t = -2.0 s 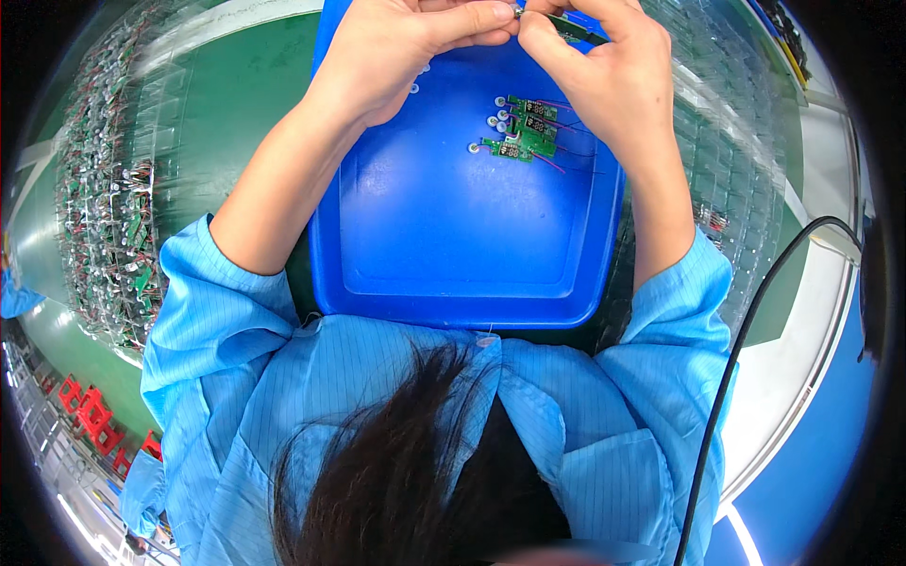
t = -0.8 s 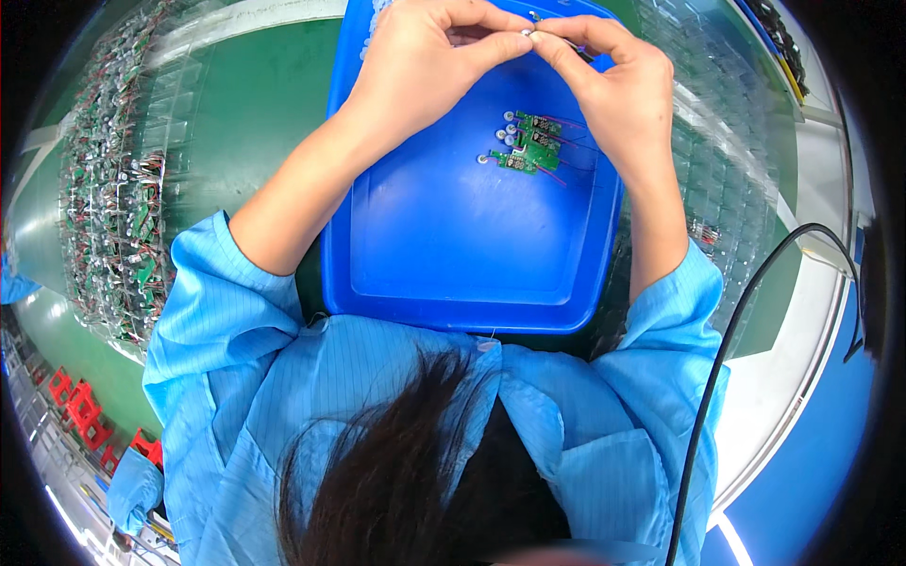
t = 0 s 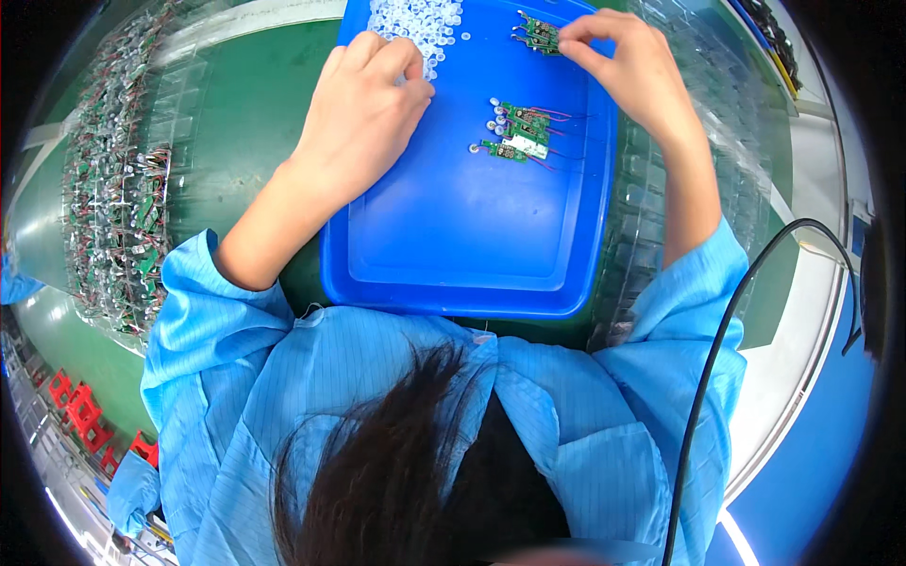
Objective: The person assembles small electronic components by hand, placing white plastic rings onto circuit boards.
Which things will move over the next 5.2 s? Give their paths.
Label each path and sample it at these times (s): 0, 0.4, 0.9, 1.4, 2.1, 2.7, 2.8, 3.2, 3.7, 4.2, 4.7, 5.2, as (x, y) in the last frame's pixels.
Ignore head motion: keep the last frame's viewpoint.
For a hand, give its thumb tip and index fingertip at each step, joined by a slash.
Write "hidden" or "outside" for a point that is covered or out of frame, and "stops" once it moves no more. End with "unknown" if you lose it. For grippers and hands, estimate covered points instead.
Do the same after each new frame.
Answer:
small green circuit board with wires: (539, 42) (542, 39) (540, 34) (555, 42) (550, 40) (549, 40) (549, 39) (554, 39) (534, 109) stops
small white plastic ring: hidden (506, 29) (498, 17) (517, 24) (512, 23) (511, 24) (507, 21) (512, 27) (506, 103) stops
left hand: (417, 93)/(423, 89) (486, 41)/(488, 40) (490, 27)/(498, 35) (507, 42)/(516, 30) (493, 34)/(503, 28) (503, 38)/(508, 29) (498, 36)/(505, 27) (499, 38)/(509, 32) (436, 50)/(436, 42) (459, 43)/(460, 31) (475, 82)/(483, 92) (475, 43)/(484, 46)
right hand: (558, 60)/(561, 49) (547, 34)/(554, 22) (528, 29)/(529, 16) (529, 41)/(535, 35) (523, 36)/(534, 37) (523, 37)/(533, 31) (524, 37)/(535, 30) (523, 34)/(533, 28) (524, 103)/(528, 97) (555, 46)/(549, 29) (548, 40)/(553, 27) (549, 28)/(551, 17)

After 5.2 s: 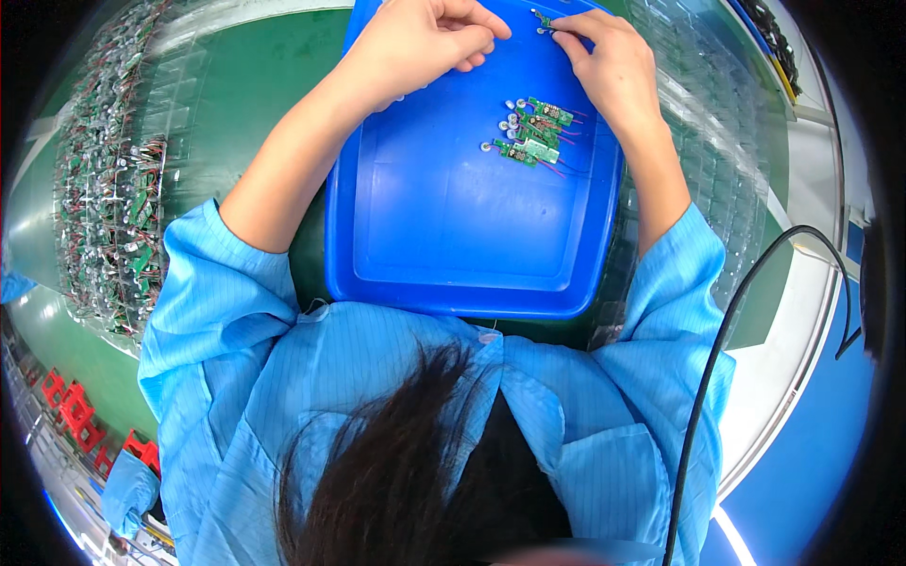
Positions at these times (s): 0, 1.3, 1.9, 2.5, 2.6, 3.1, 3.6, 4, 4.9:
small green circuit board with wires: (563, 35) (493, 81) (493, 81) (493, 81) (493, 81) (493, 81) (493, 81) (497, 72) (568, 50)
small green circuit board with wires: hidden (572, 35) (574, 56) (572, 55) (573, 54) (577, 47) (553, 122) stops
small white plastic ring: (500, 37) (520, 22) (532, 31) (535, 36) (532, 32) (533, 40) hidden hidden hidden
left hand: (487, 41)/(495, 44) (500, 31)/(513, 26) (516, 40)/(524, 28) (521, 44)/(523, 38) (512, 40)/(518, 33) (512, 39)/(521, 41) (441, 39)/(447, 30) (453, 58)/(461, 55) (503, 32)/(508, 43)
right hand: (560, 31)/(563, 19) (548, 37)/(551, 42) (546, 45)/(557, 44) (550, 48)/(561, 48) (541, 45)/(548, 37) (538, 40)/(542, 36) (505, 66)/(515, 53) (483, 75)/(487, 64) (536, 39)/(540, 25)

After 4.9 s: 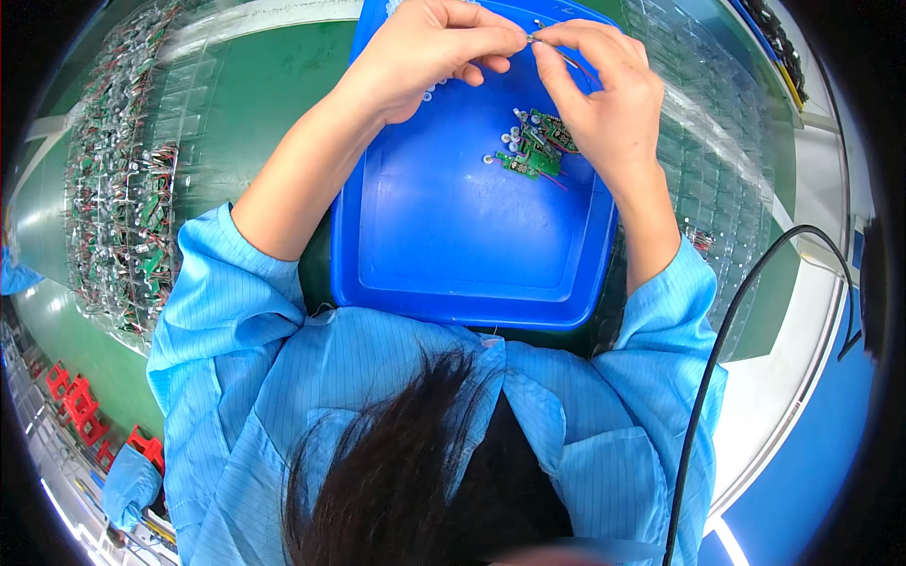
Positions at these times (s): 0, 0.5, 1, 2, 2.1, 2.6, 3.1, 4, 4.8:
small green circuit board with wires: (569, 62) (575, 60) (575, 46) (577, 72) (578, 72) (581, 56) (584, 59) (571, 125) (561, 131)
small green circuit board with wires: (554, 34) (554, 34) (554, 34) (554, 34) (554, 34) (554, 34) (554, 34) (554, 34) (573, 45)
small white plastic ring: (528, 40) (539, 50) (531, 37) (542, 47) (542, 44) (538, 38) (538, 41) (548, 114) (537, 114)
left hand: (507, 43)/(512, 53) (524, 57)/(524, 46) (508, 42)/(520, 35) (524, 54)/(535, 43) (526, 49)/(534, 37) (523, 53)/(535, 38) (512, 62)/(534, 48) (472, 22)/(480, 13) (501, 19)/(501, 22)
right hand: (539, 49)/(542, 36) (547, 56)/(552, 55) (550, 46)/(561, 52) (554, 53)/(561, 45) (542, 50)/(554, 48) (546, 48)/(556, 34) (544, 49)/(544, 35) (556, 113)/(558, 104) (554, 46)/(555, 35)

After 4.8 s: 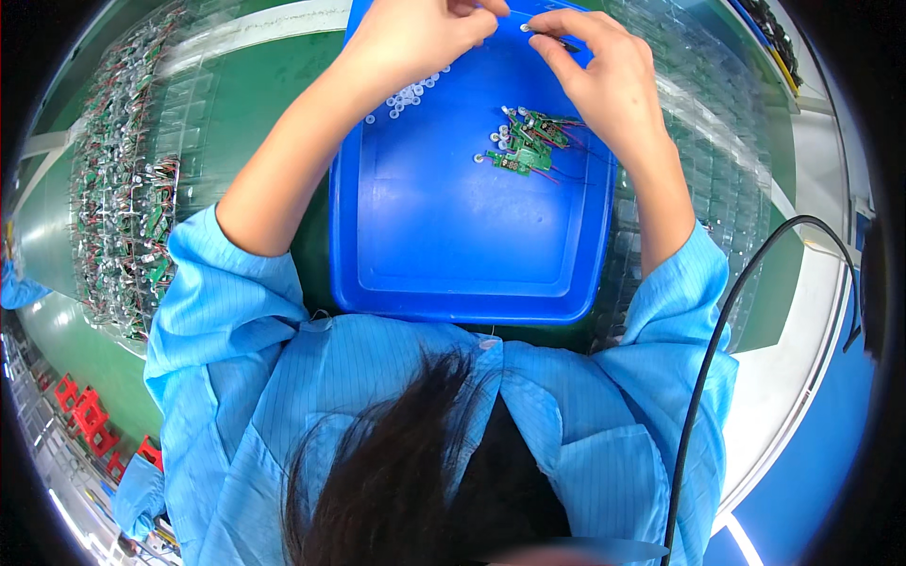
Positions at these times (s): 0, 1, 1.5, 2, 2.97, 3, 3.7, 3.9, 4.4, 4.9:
small green circuit board with wires: (558, 41) (555, 55) (570, 40) (575, 59) (572, 58) (573, 57) (570, 53) (563, 81) (572, 72) (549, 95)
small white plastic ring: hidden (518, 46) (512, 32) (535, 41) (533, 41) (534, 41) (531, 38) (540, 43) hidden hidden
left hand: (486, 20)/(487, 22) (506, 52)/(509, 51) (496, 41)/(523, 25) (507, 49)/(529, 42) (528, 46)/(530, 35) (527, 47)/(529, 36) (522, 47)/(529, 41) (530, 51)/(532, 41) (522, 90)/(530, 46) (498, 146)/(530, 52)
right hand: (539, 43)/(540, 32) (521, 57)/(521, 61) (549, 47)/(555, 52) (547, 55)/(556, 53) (545, 50)/(553, 34) (545, 50)/(554, 33) (542, 49)/(539, 42) (549, 51)/(545, 48) (553, 62)/(552, 62) (564, 108)/(557, 69)

